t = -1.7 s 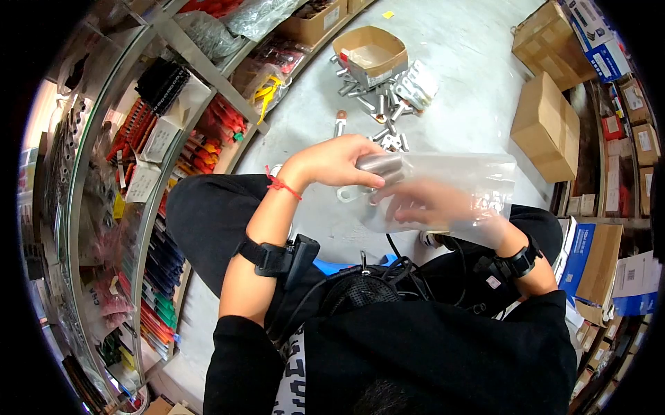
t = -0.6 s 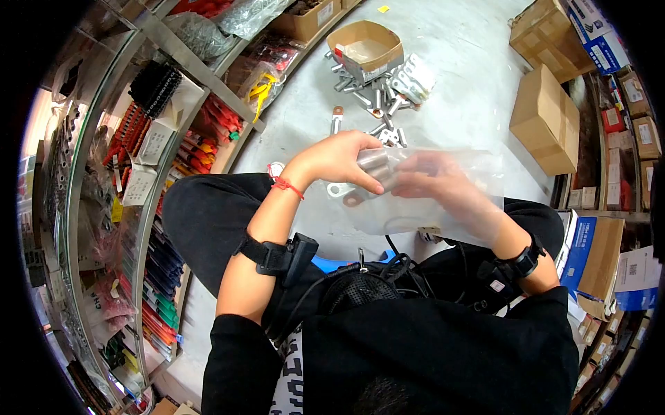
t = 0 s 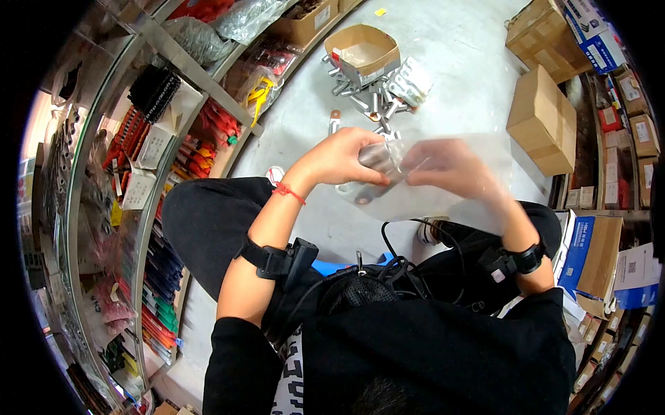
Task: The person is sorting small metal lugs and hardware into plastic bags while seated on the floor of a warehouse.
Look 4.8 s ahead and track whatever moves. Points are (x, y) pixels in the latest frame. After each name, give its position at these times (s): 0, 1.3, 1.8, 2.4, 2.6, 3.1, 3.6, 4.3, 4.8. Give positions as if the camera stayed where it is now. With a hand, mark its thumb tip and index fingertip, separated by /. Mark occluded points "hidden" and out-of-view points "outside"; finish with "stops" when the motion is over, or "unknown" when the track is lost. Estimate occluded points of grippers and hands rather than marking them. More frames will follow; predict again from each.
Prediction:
clear plastic bag with white label: (431, 182) (394, 64) (370, 47) (379, 65) (383, 66) (381, 64) (345, 65) (276, 20) (392, 28)
left hand: (385, 182)/(384, 162) (385, 115)/(379, 92) (362, 95)/(347, 71) (365, 100)/(356, 82) (367, 100)/(358, 83) (370, 100)/(358, 80) (342, 79)/(325, 59) (291, 58)/(281, 55) (359, 100)/(346, 72)
right hand: (415, 179)/(410, 168) (472, 97)/(460, 102) (434, 119)/(420, 121) (425, 136)/(424, 143) (424, 143)/(421, 146) (421, 138)/(418, 140) (405, 155)/(406, 145) (384, 177)/(391, 172) (496, 54)/(489, 46)

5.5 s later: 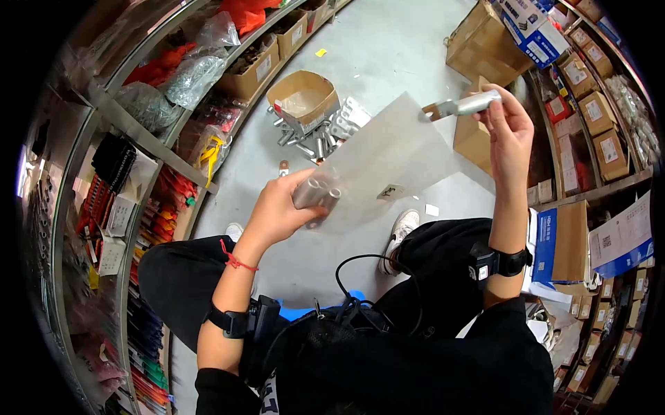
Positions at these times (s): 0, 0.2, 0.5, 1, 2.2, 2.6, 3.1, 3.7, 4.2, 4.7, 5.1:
clear plastic bag with white label: (382, 161) (384, 163) (387, 165) (384, 159) (305, 130) (300, 125) (313, 127) (313, 142) (291, 146) (315, 170) (317, 140)
metal cable lug with copper tip: (462, 106) (431, 134) (410, 156) (361, 217) (356, 155) (358, 160) (361, 169) (354, 168) (354, 152) (361, 173) (322, 160)
left hand: (320, 212)/(324, 184) (325, 211)/(329, 180) (329, 215)/(331, 182) (329, 211)/(331, 180) (286, 165)/(296, 157) (291, 163)/(295, 149) (304, 166)/(301, 148) (295, 168)/(299, 165) (294, 169)/(294, 163) (321, 185)/(323, 179) (306, 172)/(317, 164)
right hand: (495, 98)/(483, 85) (460, 112)/(448, 102) (433, 133)/(423, 121) (457, 115)/(439, 106) (402, 143)/(384, 162) (402, 153)/(389, 161) (383, 177)/(386, 155) (393, 168)/(386, 185) (377, 162)/(363, 171) (364, 198)/(376, 216) (411, 166)/(411, 183)

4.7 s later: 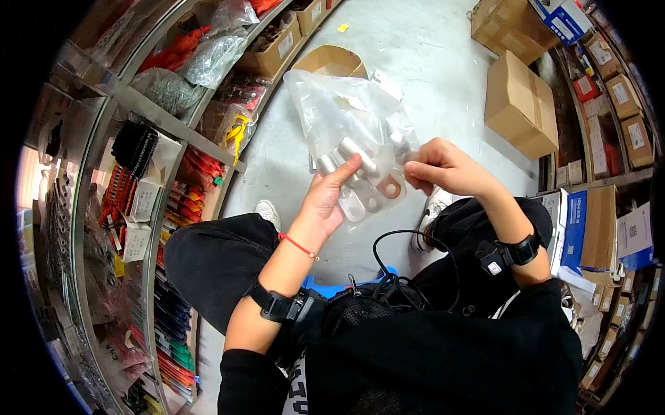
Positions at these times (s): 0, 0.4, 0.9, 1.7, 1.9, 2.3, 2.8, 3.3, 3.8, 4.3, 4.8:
clear plastic bag with white label: (351, 140) (353, 107) (336, 82) (334, 99) (337, 111) (347, 116) (332, 115) (266, 98) (260, 100) (285, 74) (380, 112)
metal cable lug with copper tip: (400, 142) (359, 128) (353, 117) (382, 148) (383, 155) (400, 162) (365, 137) (299, 106) (294, 111) (325, 133) (375, 207)
left hand: (357, 155)/(359, 150) (342, 141)/(353, 134) (340, 138)/(332, 123) (327, 134)/(321, 120) (332, 141)/(332, 139) (358, 159)/(356, 152) (324, 139)/(329, 134) (264, 115)/(274, 109) (264, 115)/(272, 112) (293, 130)/(291, 117) (348, 183)/(342, 162)
right hand: (405, 168)/(416, 187) (456, 133)/(455, 152) (431, 130)/(425, 132) (420, 136)/(416, 137) (410, 141)/(412, 143) (418, 138)/(419, 139) (451, 90)/(416, 96) (389, 204)/(394, 190) (388, 191)/(390, 194) (401, 85)/(405, 86) (494, 10)/(490, 7)

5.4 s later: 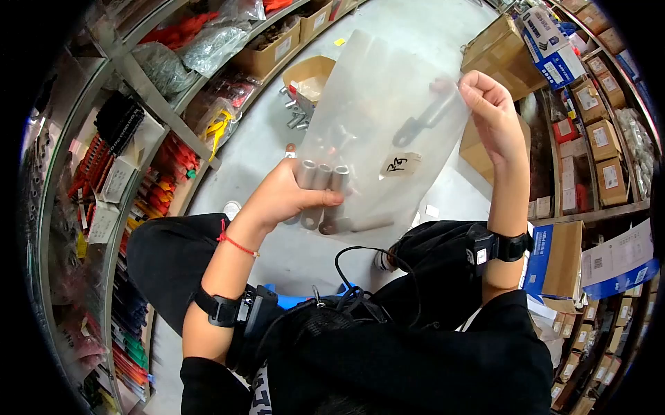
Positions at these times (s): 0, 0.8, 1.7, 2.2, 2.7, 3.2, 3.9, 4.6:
clear plastic bag with white label: (376, 140) (344, 104) (326, 80) (325, 94) (361, 144) (378, 149) (370, 124) (310, 72)
metal cable lug: (424, 119) (379, 118) (338, 104) (352, 126) (366, 149) (379, 171) hidden hidden
metal cable lug: hidden hidden hidden (384, 175) (463, 61) (399, 120) hidden hidden
left hand: (343, 201)/(339, 175) (322, 165)/(314, 158) (304, 147)/(298, 134) (302, 159)/(294, 146) (317, 197)/(310, 176) (331, 195)/(326, 182) (320, 187)/(316, 172) (283, 141)/(277, 131)
right hand: (462, 89)/(456, 89) (452, 75)/(438, 69) (352, 202)/(361, 198) (381, 172)/(387, 172) (495, 58)/(486, 52) (434, 105)/(433, 102) (487, 62)/(468, 59) (340, 211)/(342, 192)

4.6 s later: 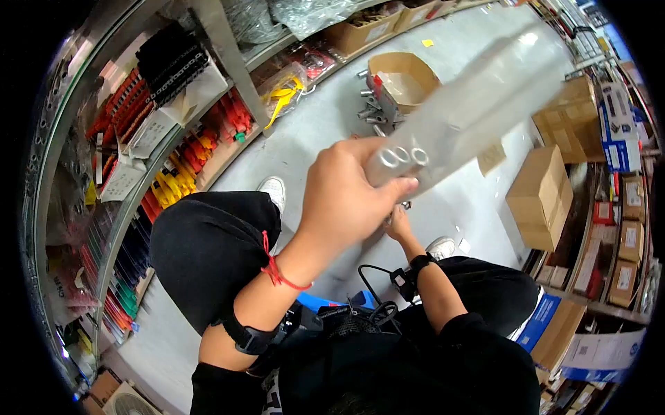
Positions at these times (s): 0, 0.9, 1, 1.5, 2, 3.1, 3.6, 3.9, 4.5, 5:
clear plastic bag with white label: (468, 114) (404, 73) (411, 71) (504, 129) (492, 207) (470, 218) (479, 221) (490, 214) (486, 215) (499, 235)
metal cable lug: hidden hidden hidden (554, 130) (592, 212) (541, 220) (518, 238) (471, 234) stops
metal cable lug: hidden hidden hidden (549, 162) (589, 241) (549, 232) (536, 247) (571, 242) (553, 227) (520, 240)
left hand: (407, 180)/(399, 162) (352, 163)/(342, 145) (363, 160)/(351, 139) (432, 199)/(429, 177) (434, 239)/(439, 220) (428, 237)/(435, 218) (432, 240)/(439, 219) (433, 241)/(438, 222) (431, 237)/(437, 216) (431, 244)/(441, 222)
right hand: (383, 221)/(391, 202) (383, 187)/(386, 181) (384, 183)/(387, 171) (561, 128)/(562, 120) (602, 216)/(606, 195) (541, 230)/(545, 219) (523, 245)/(522, 234) (592, 210)/(582, 205) (558, 220)/(553, 218) (521, 235)/(517, 223)

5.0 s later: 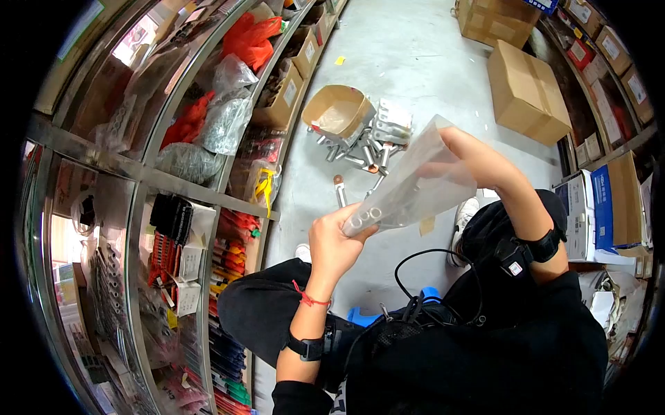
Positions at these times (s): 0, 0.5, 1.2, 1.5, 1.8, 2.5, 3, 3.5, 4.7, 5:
clear plastic bag with white label: (418, 182) (395, 160) (356, 152) (355, 173) (367, 200) (360, 224) (336, 222) (312, 220) (350, 248) (351, 252)
left hand: (374, 227)/(368, 207) (368, 221)/(362, 208) (355, 211)/(347, 196) (332, 194)/(293, 159) (328, 204)/(324, 193) (329, 228)/(316, 234) (299, 238)/(291, 242) (293, 228)/(284, 234) (338, 221)/(331, 222) (336, 219)/(330, 223)
right hand: (423, 169)/(420, 161) (472, 79)/(454, 69) (412, 124)/(400, 135) (410, 153)/(398, 151) (407, 162)/(399, 164) (385, 187)/(378, 186) (397, 215)/(401, 209) (384, 221)/(393, 217) (370, 217)/(392, 231) (363, 224)/(382, 234)

